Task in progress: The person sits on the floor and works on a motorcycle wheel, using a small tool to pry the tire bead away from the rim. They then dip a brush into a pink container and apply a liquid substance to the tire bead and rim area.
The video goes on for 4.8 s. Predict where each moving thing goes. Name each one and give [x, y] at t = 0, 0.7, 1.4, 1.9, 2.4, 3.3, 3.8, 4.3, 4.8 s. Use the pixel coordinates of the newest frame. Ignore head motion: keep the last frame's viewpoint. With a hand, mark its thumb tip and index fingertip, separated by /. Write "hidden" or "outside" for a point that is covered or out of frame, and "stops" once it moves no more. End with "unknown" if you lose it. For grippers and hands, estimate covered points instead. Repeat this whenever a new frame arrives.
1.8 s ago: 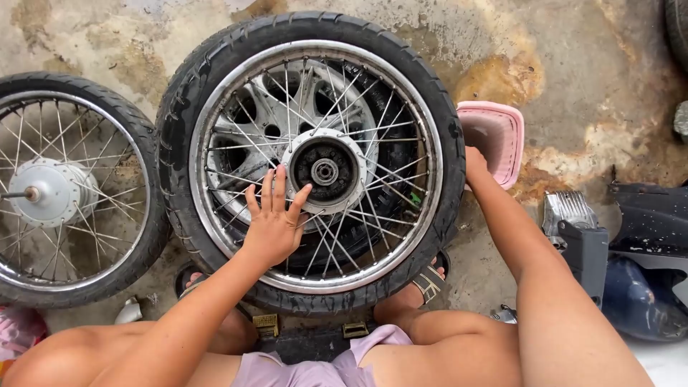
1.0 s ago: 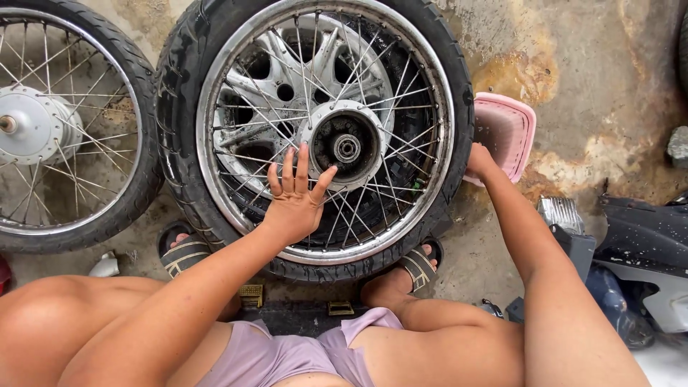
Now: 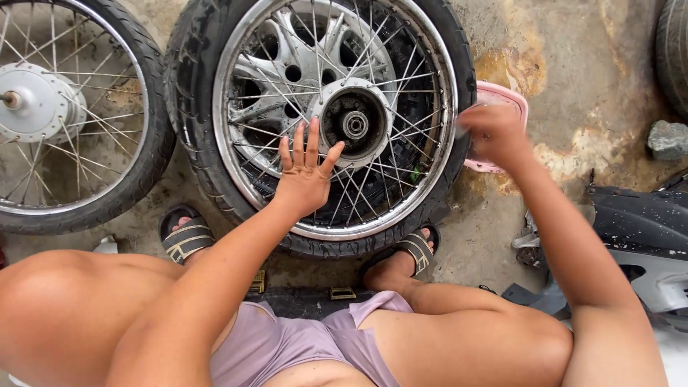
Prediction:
small folded piece of sandpaper: [461, 129] [434, 176] [412, 208] [420, 199] [429, 191] [407, 203] [385, 211] [389, 206] [394, 212]
left hand: [326, 169]/[341, 141] [326, 168]/[345, 139] [321, 160]/[348, 136] [320, 160]/[347, 135] [321, 165]/[343, 138] [318, 161]/[342, 140] [329, 160]/[340, 134] [336, 175]/[340, 129] [320, 220]/[350, 138]
right hand: [475, 125]/[457, 126] [445, 168]/[441, 166] [419, 203]/[420, 205] [430, 186]/[427, 190] [443, 186]/[437, 187] [420, 212]/[409, 204] [399, 221]/[389, 215] [406, 208]/[392, 206] [410, 218]/[398, 211]

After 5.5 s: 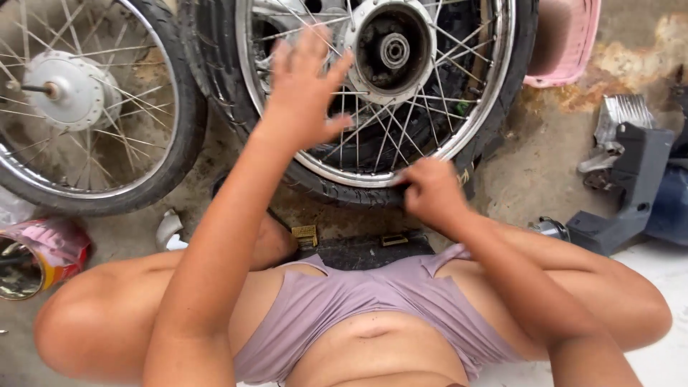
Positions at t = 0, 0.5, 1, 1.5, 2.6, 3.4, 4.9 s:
wire-spoked motorcycle wheel with open dark drum hub: [389, 49] [386, 51] [386, 35] [386, 33] [383, 17] [385, 15] [379, 26]
small folded piece of sandpaper: [398, 178] [341, 177] [337, 163] [328, 157] [308, 126] [302, 121] [301, 125]
left hand: [346, 119]/[346, 49] [239, 61]/[203, 39] [244, 82]/[212, 73] [245, 94]/[219, 86] [220, 48]/[201, 38] [223, 57]/[202, 45] [244, 95]/[219, 89]
right hand: [415, 189]/[400, 182] [360, 197]/[342, 173] [355, 175]/[337, 162] [341, 168]/[330, 162] [319, 140]/[306, 137] [312, 132]/[304, 132] [312, 137]/[305, 135]

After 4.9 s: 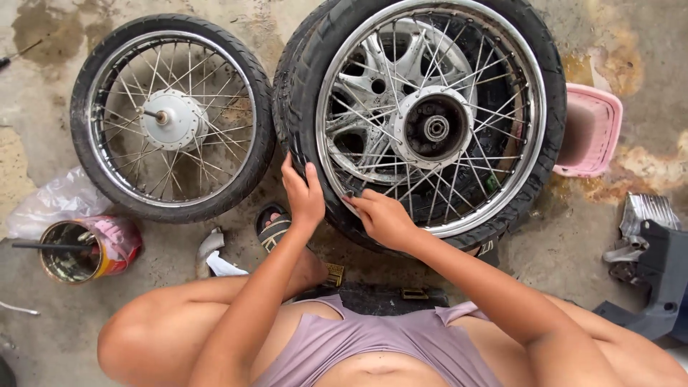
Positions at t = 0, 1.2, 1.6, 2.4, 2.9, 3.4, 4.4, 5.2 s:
small folded piece of sandpaper: [350, 196] [333, 163] [328, 137] [324, 120] [325, 94] [338, 69] [392, 228] [376, 227]
left hand: [309, 163]/[291, 153] [294, 138]/[282, 124] [294, 138]/[283, 124] [290, 139]/[284, 124] [292, 143]/[286, 126] [296, 145]/[286, 128] [289, 140]/[283, 124] [288, 144]/[284, 127]
right hand: [359, 209]/[352, 204] [335, 176]/[327, 175] [327, 156]/[319, 150] [322, 135]/[317, 125] [322, 113]/[318, 105] [332, 90]/[328, 92] [411, 234]/[396, 230] [384, 254]/[377, 224]

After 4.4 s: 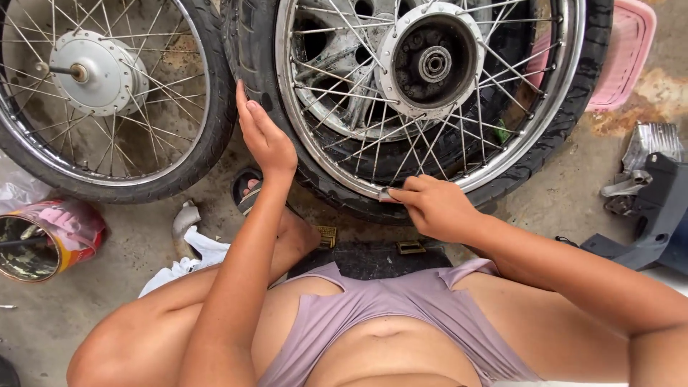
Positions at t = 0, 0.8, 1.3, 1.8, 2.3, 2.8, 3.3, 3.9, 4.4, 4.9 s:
small folded piece of sandpaper: [387, 195] [369, 197] [423, 200] [488, 166] [471, 183] [454, 194] [474, 161] hidden hidden hidden
left hand: [248, 102]/[236, 78] [247, 107]/[238, 83] [250, 106]/[239, 84] [247, 101]/[233, 81] [251, 97]/[234, 78] [263, 92]/[243, 74] [261, 91]/[241, 72] [274, 92]/[248, 74] [276, 95]/[255, 77] [276, 97]/[258, 79]
right hand: [409, 199]/[391, 196] [381, 227]/[369, 192] [418, 212]/[428, 191] [474, 173]/[499, 156] [459, 193]/[485, 169] [442, 204]/[445, 180] [466, 196]/[467, 165] [426, 216]/[429, 187] [364, 211]/[357, 174] [326, 178]/[317, 147]

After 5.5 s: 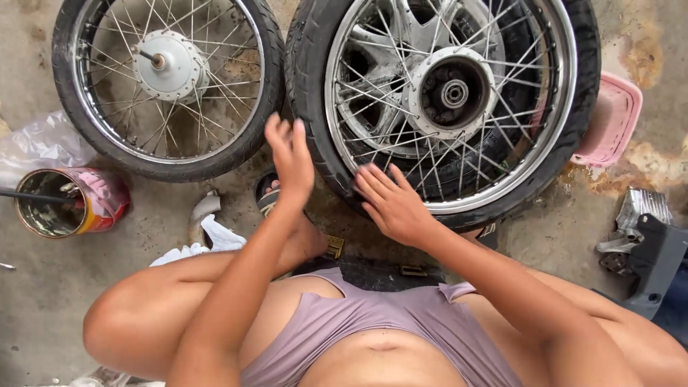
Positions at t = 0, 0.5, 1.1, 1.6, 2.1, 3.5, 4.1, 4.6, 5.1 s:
wire-spoked motorcycle wheel with open dark drum hub: [451, 92] [444, 87] [438, 87] [445, 87] [448, 103] [419, 81] [419, 78] [407, 72] [419, 73]
left hand: [301, 124]/[278, 116] [294, 96]/[281, 77] [291, 95]/[277, 76] [285, 97]/[280, 76] [298, 104]/[289, 86] [281, 92]/[277, 76] [269, 92]/[279, 71] [272, 82]/[277, 64] [265, 91]/[280, 71]
right hand: [361, 204]/[355, 176] [330, 185]/[326, 152] [320, 172]/[318, 141] [317, 171]/[316, 139] [327, 181]/[324, 153] [386, 228]/[374, 197] [301, 106]/[301, 69] outside [302, 94]/[301, 62]

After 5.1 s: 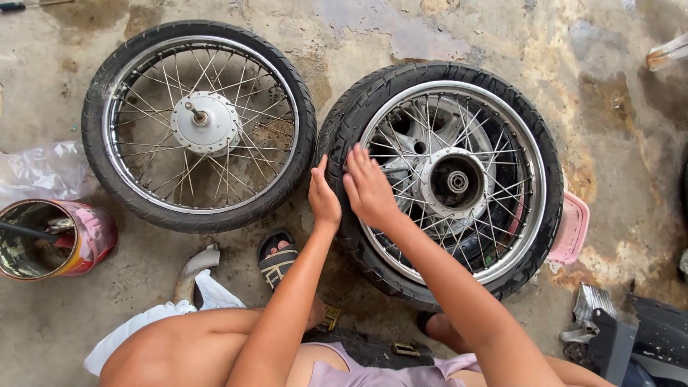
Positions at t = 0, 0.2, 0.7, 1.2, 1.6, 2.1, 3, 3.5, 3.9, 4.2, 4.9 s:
wire-spoked motorcycle wheel with open dark drum hub: [454, 181] [454, 185] [459, 192] [472, 189] [472, 188] [473, 195] [471, 193] [479, 192] [470, 196] [468, 188] [469, 185]
small folded piece of sandpaper: hidden hidden [413, 285] [384, 232] [384, 196] [383, 189] [380, 196] [404, 274] [415, 280] [466, 299] [426, 283]
left hand: [315, 171]/[327, 155] [315, 172]/[324, 155] [326, 173]/[327, 159] [338, 173]/[333, 156] [339, 171]/[332, 155] [339, 177]/[334, 160] [338, 174]/[333, 159] [346, 175]/[338, 161] [352, 183]/[336, 175] [357, 231]/[339, 228] [342, 182]/[330, 170]
right hand: [346, 178]/[349, 151] [358, 245]/[350, 219] [403, 296]/[397, 277] [381, 233]/[375, 231] [378, 199]/[378, 212] [376, 196]/[382, 211] [375, 200]/[378, 215] [410, 279]/[399, 270] [405, 279]/[409, 279] [465, 304]/[468, 298] [429, 297]/[420, 279]

